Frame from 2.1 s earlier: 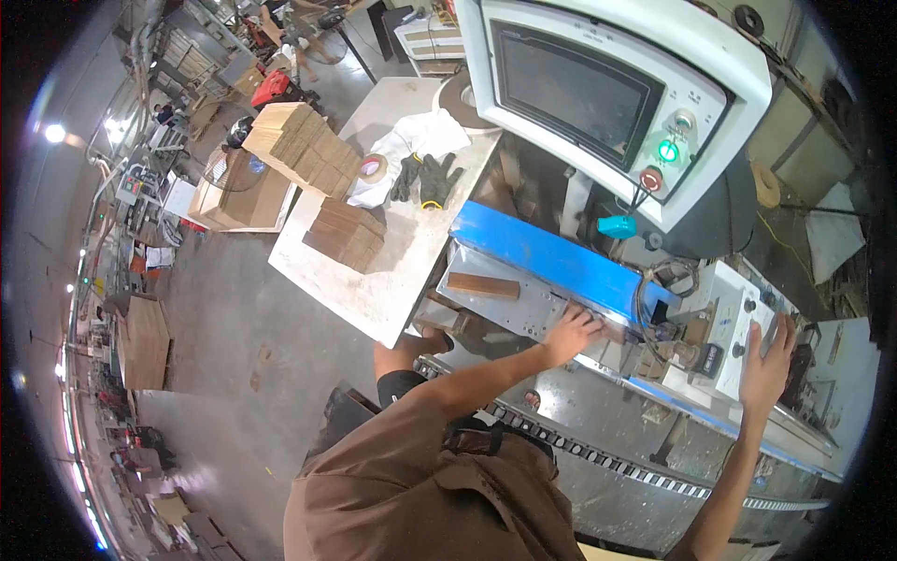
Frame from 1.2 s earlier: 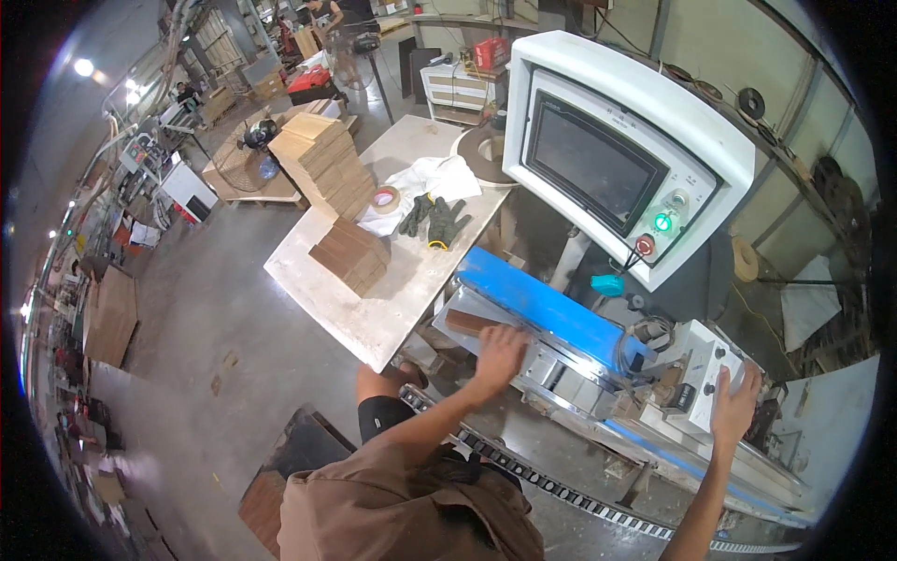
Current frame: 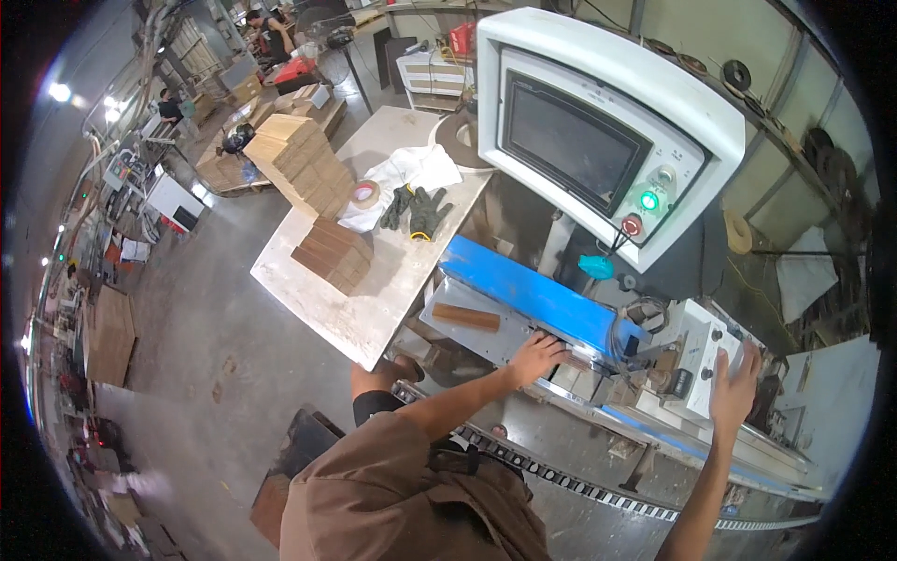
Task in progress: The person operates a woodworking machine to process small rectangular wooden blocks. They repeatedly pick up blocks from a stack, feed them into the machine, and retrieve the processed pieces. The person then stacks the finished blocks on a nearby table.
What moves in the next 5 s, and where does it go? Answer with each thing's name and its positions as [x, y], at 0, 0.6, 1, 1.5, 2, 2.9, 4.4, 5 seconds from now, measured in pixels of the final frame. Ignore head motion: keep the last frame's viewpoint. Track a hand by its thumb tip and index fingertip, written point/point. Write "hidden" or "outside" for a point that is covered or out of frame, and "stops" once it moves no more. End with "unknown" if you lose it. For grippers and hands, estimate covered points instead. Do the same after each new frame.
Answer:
brown wooden block: [556, 351] [561, 352] [582, 363] hidden hidden hidden hidden hidden
brown wooden block: [465, 317] [465, 317] [465, 317] [465, 317] [481, 321] [567, 355] hidden hidden
brown wooden block: hidden hidden hidden hidden hidden [470, 317] [470, 317] [564, 351]
left hand: [552, 359]/[569, 350] [542, 357]/[568, 351] [567, 369]/[587, 364] [542, 358]/[550, 349] [472, 328]/[481, 309] [542, 357]/[567, 351] [458, 325]/[466, 306] [540, 354]/[556, 344]

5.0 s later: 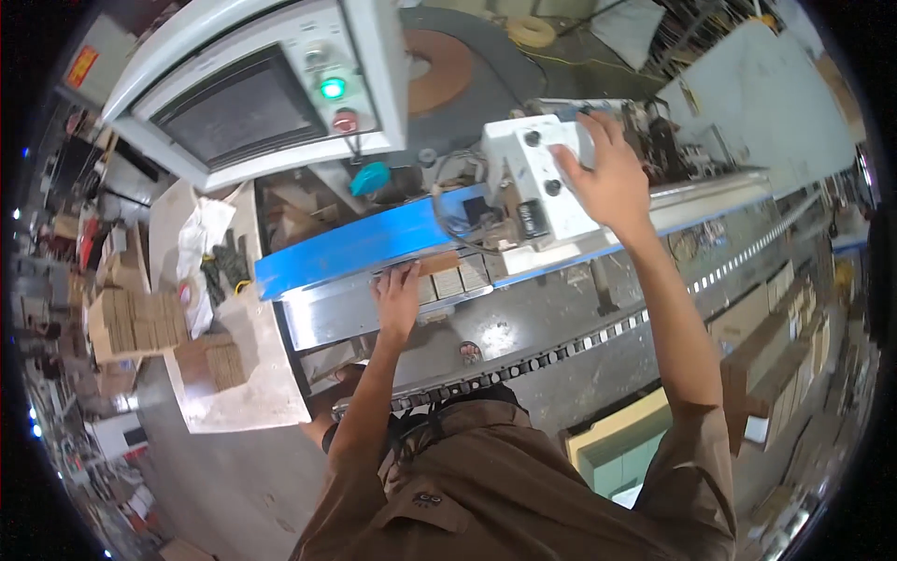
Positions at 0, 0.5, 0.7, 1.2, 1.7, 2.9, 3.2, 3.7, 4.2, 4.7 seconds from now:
left hand: [412, 284]/[416, 263] [399, 294]/[410, 270] [414, 288]/[416, 258] [452, 250]/[445, 237] [405, 315]/[399, 306] [406, 382]/[398, 385] [412, 381]/[406, 384] [428, 374]/[421, 376] [269, 395]/[258, 392] [199, 380]/[213, 368]
right hand: [559, 151]/[588, 120] [544, 157]/[576, 129] [543, 161]/[574, 131] [531, 152]/[563, 125] [503, 129]/[536, 100] [553, 159]/[586, 127] [559, 153]/[577, 124] [585, 135]/[597, 116] [636, 132]/[638, 118] [301, 379]/[298, 349]

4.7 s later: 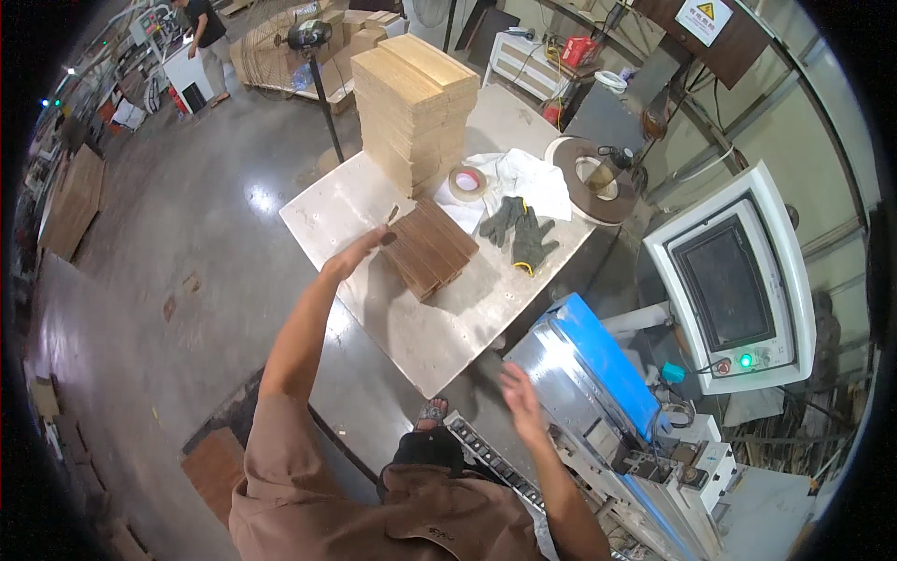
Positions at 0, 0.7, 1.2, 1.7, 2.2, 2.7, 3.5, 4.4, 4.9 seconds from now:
small stack of brown wooden blocks: [406, 266] [411, 268] [420, 320] [545, 370] [589, 383] [629, 428] stops
brown wooden block: hidden hidden hidden hidden hidden [589, 384] [589, 384] [576, 376] [610, 427]
left hand: [383, 228]/[390, 233] [399, 239]/[401, 245] [401, 291]/[403, 294] [516, 351]/[510, 342] [563, 374]/[560, 336] [585, 426]/[602, 412] [592, 433]/[605, 433] [548, 371]/[567, 358] [588, 418]/[604, 411]
right hand: [507, 392]/[516, 366] [429, 288]/[435, 290] [442, 334]/[441, 329] [562, 380]/[555, 376] [587, 403]/[605, 391] [722, 463]/[740, 465] [720, 463]/[728, 465] stops

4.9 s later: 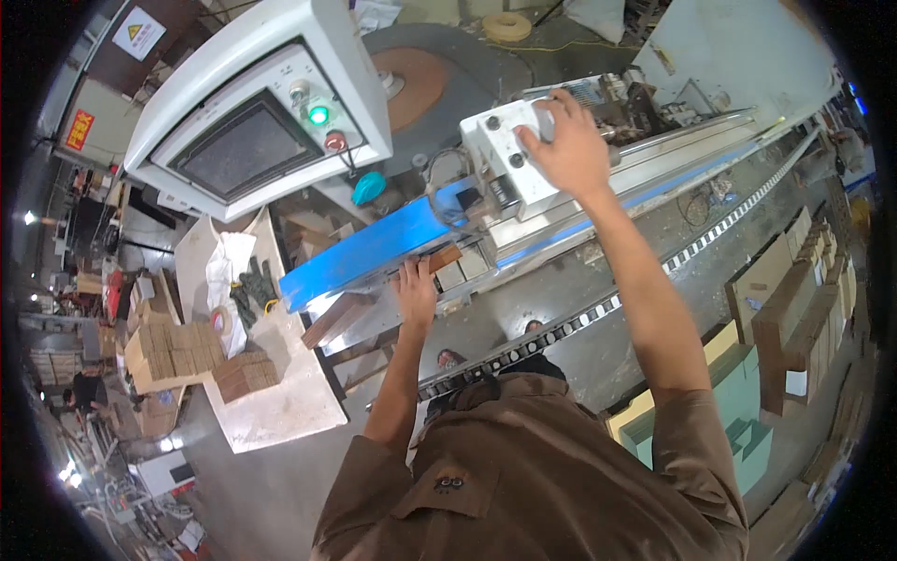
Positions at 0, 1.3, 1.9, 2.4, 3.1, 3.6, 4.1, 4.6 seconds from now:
brown wooden block: [435, 262] [467, 245] hidden hidden hidden hidden hidden hidden
brown wooden block: [329, 318] [329, 318] [332, 325] [351, 301] [438, 256] [449, 255] hidden hidden
left hand: [423, 279]/[422, 258] [470, 254]/[469, 245] [333, 328]/[317, 317] [352, 320]/[342, 299] [428, 278]/[437, 257] [441, 275]/[450, 254] [466, 255]/[467, 247] [343, 333]/[323, 321]

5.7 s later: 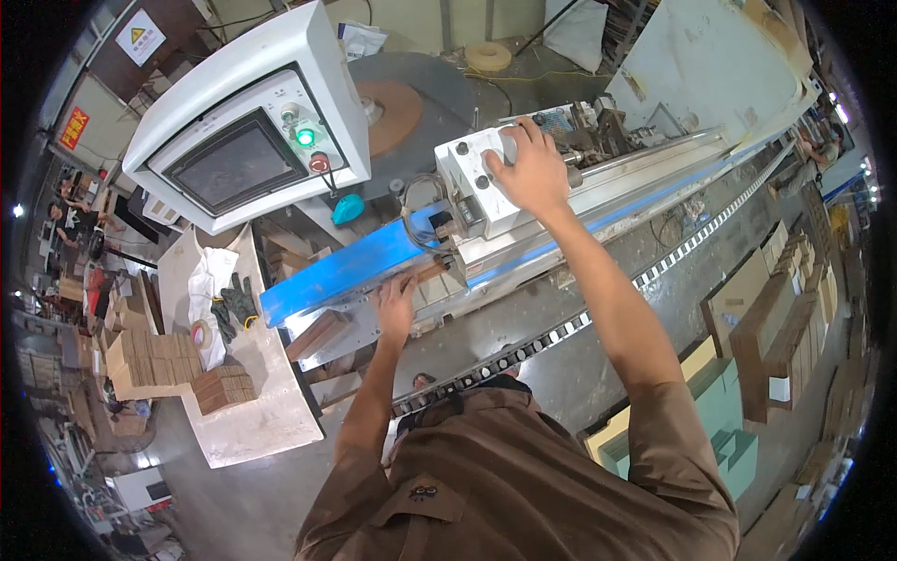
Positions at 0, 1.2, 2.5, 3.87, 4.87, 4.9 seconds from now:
brown wooden block: [313, 334] [313, 334] [421, 275] hidden hidden hidden
brown wooden block: hidden hidden [317, 333] [317, 333] [398, 290] [403, 285]
left hand: [406, 295]/[412, 276] [404, 296]/[401, 291] [409, 291]/[413, 276] [393, 293]/[392, 286] stops

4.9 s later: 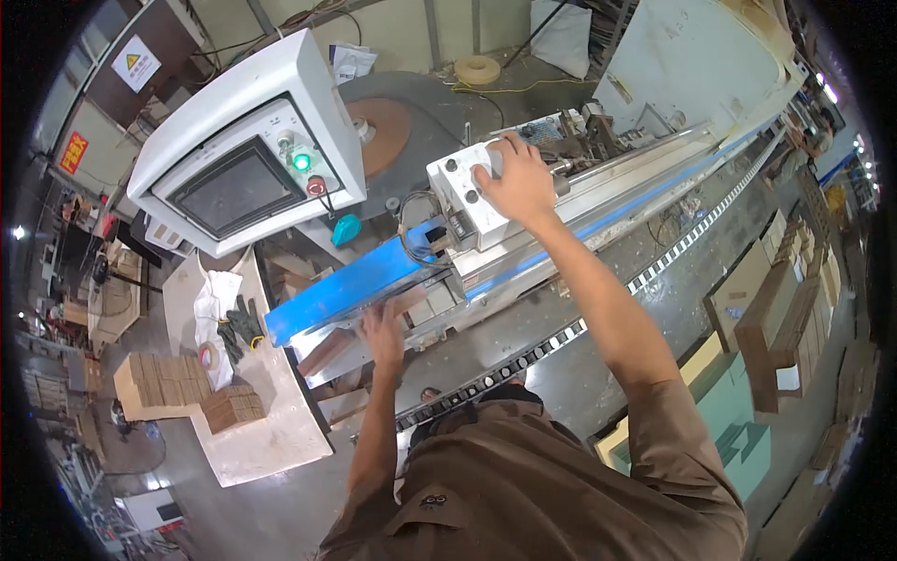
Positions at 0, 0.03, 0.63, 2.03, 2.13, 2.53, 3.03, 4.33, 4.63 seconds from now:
brown wooden block: [399, 304] [404, 300] [422, 290] hidden hidden hidden hidden hidden hidden
brown wooden block: [324, 349] [324, 349] [324, 349] [323, 353] [323, 351] [383, 317] [416, 290] hidden hidden
left hand: [396, 319]/[391, 299] [399, 315]/[396, 296] [410, 305]/[419, 289] [328, 364]/[311, 350] [327, 366]/[316, 349] [378, 335]/[368, 317] [404, 311]/[411, 290] [389, 318]/[382, 313] [335, 357]/[318, 342]

